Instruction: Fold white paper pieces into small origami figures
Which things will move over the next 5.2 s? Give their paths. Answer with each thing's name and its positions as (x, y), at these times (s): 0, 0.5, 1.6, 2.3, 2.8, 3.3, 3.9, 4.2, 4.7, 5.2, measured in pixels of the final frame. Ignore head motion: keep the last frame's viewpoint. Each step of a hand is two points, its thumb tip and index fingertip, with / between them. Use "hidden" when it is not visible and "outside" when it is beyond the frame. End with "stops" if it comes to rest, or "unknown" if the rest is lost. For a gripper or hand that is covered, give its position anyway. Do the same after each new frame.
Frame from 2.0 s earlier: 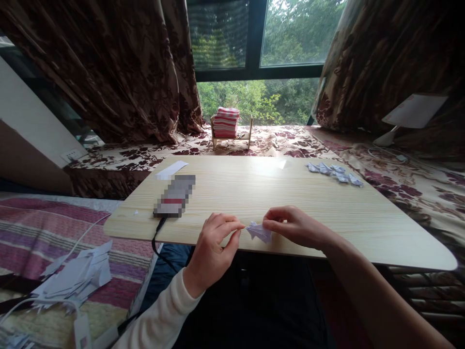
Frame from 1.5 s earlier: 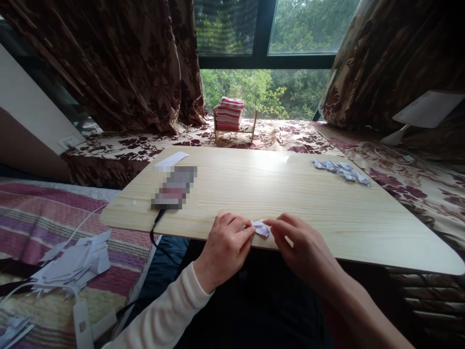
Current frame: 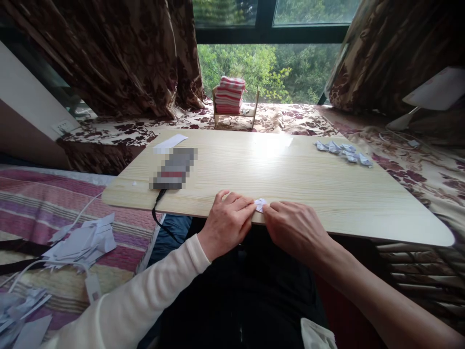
small white origami figure: (260, 205) (259, 203) (262, 204) (260, 201) (271, 199) (264, 197) (268, 199) (269, 199) (274, 210) (275, 214)
left hand: (252, 215)/(259, 207) (251, 215)/(264, 204) (246, 214)/(264, 202) (239, 202)/(247, 197) (257, 204)/(264, 203) (266, 204)/(264, 196) (259, 200)/(268, 196) (267, 203)/(274, 207) (259, 206)/(283, 191) (268, 212)/(276, 205)
right hand: (271, 213)/(268, 218) (280, 213)/(262, 208) (274, 196)/(263, 191) (262, 202)/(266, 208) (273, 204)/(274, 209) (271, 209)/(271, 209) (274, 206)/(272, 205) (277, 201)/(274, 206) (280, 201)/(276, 215) (280, 201)/(277, 215)

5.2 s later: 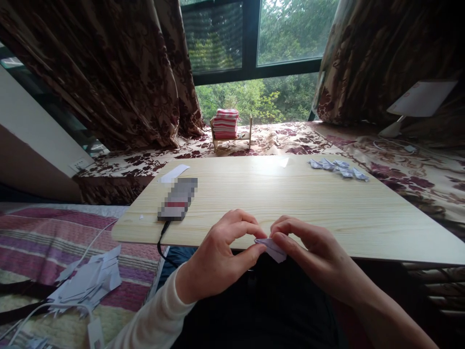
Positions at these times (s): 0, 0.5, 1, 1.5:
small white origami figure: (272, 249) (275, 249) (273, 240) (273, 236)
left hand: (265, 247)/(271, 240) (264, 248)/(271, 240) (261, 241)/(265, 237) (261, 236)/(265, 235)
right hand: (274, 236)/(274, 249) (271, 232)/(275, 250) (279, 219)/(266, 234) (272, 240)/(269, 230)

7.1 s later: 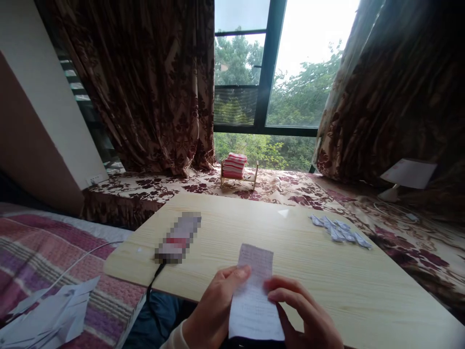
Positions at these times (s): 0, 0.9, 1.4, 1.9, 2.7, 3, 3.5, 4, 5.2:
white paper strip: (255, 293) (259, 280) (264, 280) (261, 280) (267, 292) (267, 296) (268, 296) (272, 299) (270, 301)
left hand: (251, 260)/(262, 279) (258, 275)/(268, 279) (264, 283)/(276, 284) (251, 274)/(253, 274) (256, 284)/(254, 287) (257, 286)/(254, 288) (253, 284)/(254, 286) (258, 287)/(255, 292) (261, 289)/(254, 275)
right hand: (276, 301)/(270, 301) (275, 289)/(273, 293) (276, 277)/(276, 278) (274, 280)/(276, 277) (278, 285)/(279, 285) (279, 288)/(281, 290) (278, 288)/(281, 290) (283, 289)/(287, 295) (273, 289)/(272, 290)

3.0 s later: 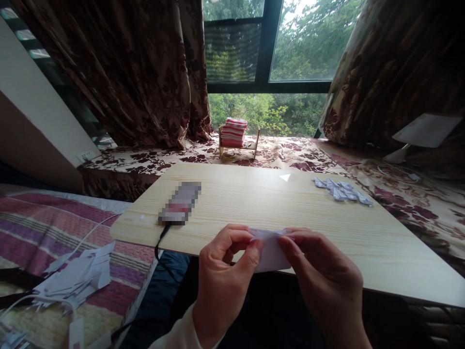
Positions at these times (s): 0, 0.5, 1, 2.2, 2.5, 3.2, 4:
left hand: (258, 243)/(256, 244) (255, 240)/(255, 242) (260, 242)/(257, 247) (263, 245)/(256, 233) (262, 238)/(269, 260) (263, 243)/(273, 244) (267, 251)/(269, 253)
right hand: (281, 243)/(284, 244) (280, 243)/(284, 244) (286, 243)/(290, 248) (275, 243)/(275, 245) (279, 241)/(277, 244) (273, 239)/(268, 239) (282, 232)/(279, 236)

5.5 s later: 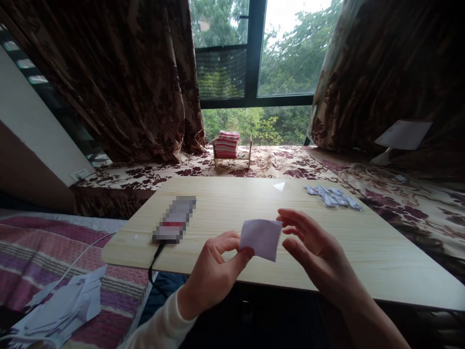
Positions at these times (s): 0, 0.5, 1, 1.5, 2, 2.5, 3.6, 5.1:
white paper strip: (260, 238) (255, 235) (253, 238) (252, 234) (263, 247) (263, 254) (260, 266) (265, 261)
left hand: (255, 249)/(263, 256) (257, 250)/(264, 244) (251, 255)/(257, 250) (255, 249)/(257, 260) (254, 244)/(262, 255) (262, 251)/(267, 264) (252, 259)/(266, 271) (261, 277)/(271, 282)
right hand: (277, 241)/(277, 217) (259, 250)/(255, 255) (264, 251)/(261, 260) (279, 241)/(269, 239) (270, 254)/(265, 253) (265, 256)/(256, 248) (275, 263)/(261, 272) (278, 266)/(264, 262)

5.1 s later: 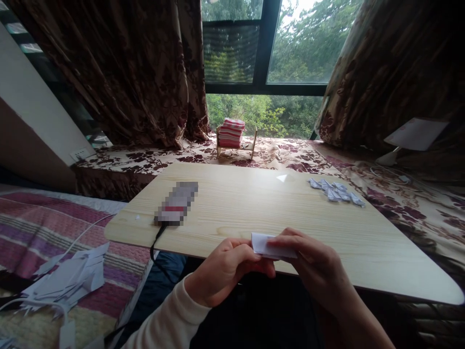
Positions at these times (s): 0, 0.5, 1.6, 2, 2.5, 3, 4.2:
white paper strip: (269, 246) (270, 245) (268, 234) (273, 232) (256, 226) (261, 232) (263, 234)
left hand: (264, 260)/(274, 266) (262, 262)/(278, 268) (267, 236)/(273, 259) (272, 231)/(274, 246) (262, 230)/(264, 229) (257, 230)/(257, 224) (263, 237)/(266, 234)
right hand: (281, 251)/(268, 247) (284, 248)/(270, 247) (277, 228)/(275, 240) (275, 228)/(273, 224) (269, 237)/(267, 236) (272, 236)/(271, 244) (276, 237)/(275, 240)

